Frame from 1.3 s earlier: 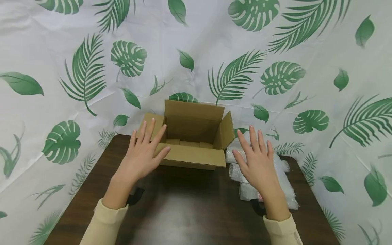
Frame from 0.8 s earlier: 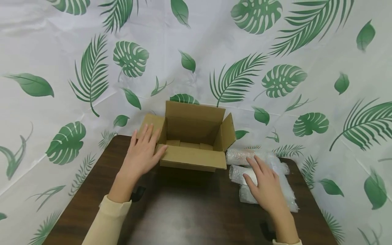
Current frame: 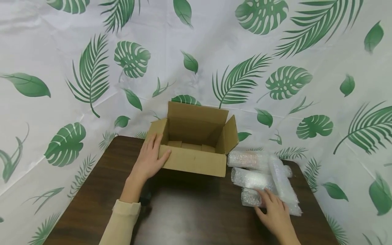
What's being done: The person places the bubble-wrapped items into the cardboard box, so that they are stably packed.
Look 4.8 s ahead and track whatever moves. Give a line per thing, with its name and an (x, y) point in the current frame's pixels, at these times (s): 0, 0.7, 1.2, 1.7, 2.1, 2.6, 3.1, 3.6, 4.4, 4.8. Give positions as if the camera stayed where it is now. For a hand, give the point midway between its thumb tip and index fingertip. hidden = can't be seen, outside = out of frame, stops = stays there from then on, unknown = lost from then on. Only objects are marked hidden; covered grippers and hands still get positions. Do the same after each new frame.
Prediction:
bubble-wrapped bottle with red label: (263, 200) (263, 202) (254, 197) (254, 178) (257, 164) (241, 142) (202, 133) (182, 134) (178, 143) (177, 146)
right hand: (258, 199) (269, 204) (261, 201) (263, 184) (267, 169) (254, 149) (218, 137) (196, 136) (190, 143) (191, 146)

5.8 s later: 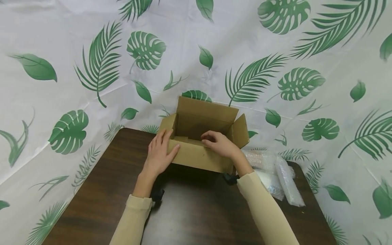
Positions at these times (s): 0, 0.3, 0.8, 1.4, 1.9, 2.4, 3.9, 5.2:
bubble-wrapped white bottle: (267, 182) (267, 182) (267, 182) (262, 179) (262, 180) (261, 179) (269, 162) (270, 128)
right hand: (204, 139) (211, 143) (249, 159) (259, 174) (260, 181) (261, 179) (272, 162) (275, 130)

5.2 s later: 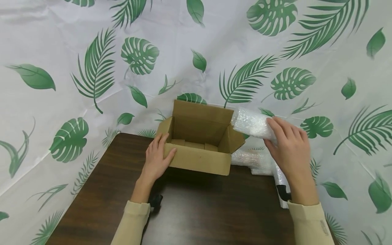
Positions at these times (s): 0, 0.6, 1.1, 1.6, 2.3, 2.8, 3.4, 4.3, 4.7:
bubble-wrapped white bottle: (262, 127) (224, 113) (201, 123) (194, 134) (192, 143) stops
right hand: (268, 129) (231, 114) (205, 122) (198, 132) (199, 133) (201, 131) (218, 126) (280, 168) (284, 180)

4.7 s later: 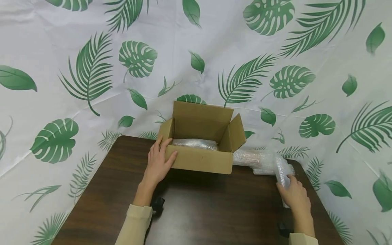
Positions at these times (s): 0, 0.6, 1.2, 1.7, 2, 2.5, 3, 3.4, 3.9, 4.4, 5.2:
long flat bubble-wrapped package: (284, 181) (284, 181) (284, 179) (288, 181) (292, 182) (296, 170) (292, 149) (278, 132) (245, 121) (210, 124) (196, 140)
right hand: (285, 179) (287, 181) (288, 179) (292, 181) (296, 181) (299, 170) (296, 150) (285, 135) (253, 124) (219, 127) (200, 141)

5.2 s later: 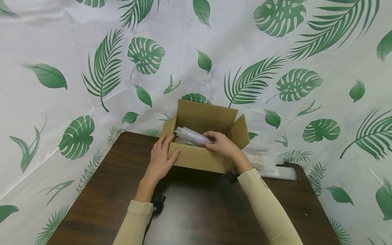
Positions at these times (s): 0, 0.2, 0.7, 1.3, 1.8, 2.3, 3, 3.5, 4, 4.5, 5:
bubble-wrapped pinkish bottle: (257, 161) (257, 161) (257, 161) (257, 161) (257, 161) (257, 161) (255, 159) (253, 158) (255, 157) (266, 144) (269, 125)
right hand: (204, 140) (204, 141) (206, 140) (220, 138) (253, 147) (272, 163) (263, 160) (254, 159) (257, 159) (272, 146) (275, 128)

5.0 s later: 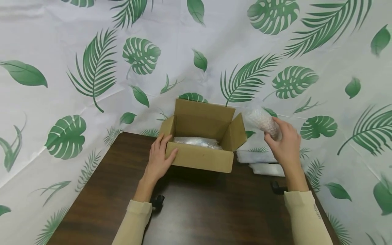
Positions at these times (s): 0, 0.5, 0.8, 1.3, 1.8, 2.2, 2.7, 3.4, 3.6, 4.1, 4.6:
bubble-wrapped pinkish bottle: (265, 122) (241, 108) (213, 108) (197, 127) (197, 134) (200, 136) stops
right hand: (272, 126) (250, 111) (223, 110) (201, 126) (197, 129) (205, 128) (234, 135) (264, 158) (263, 162) (261, 167) (271, 171)

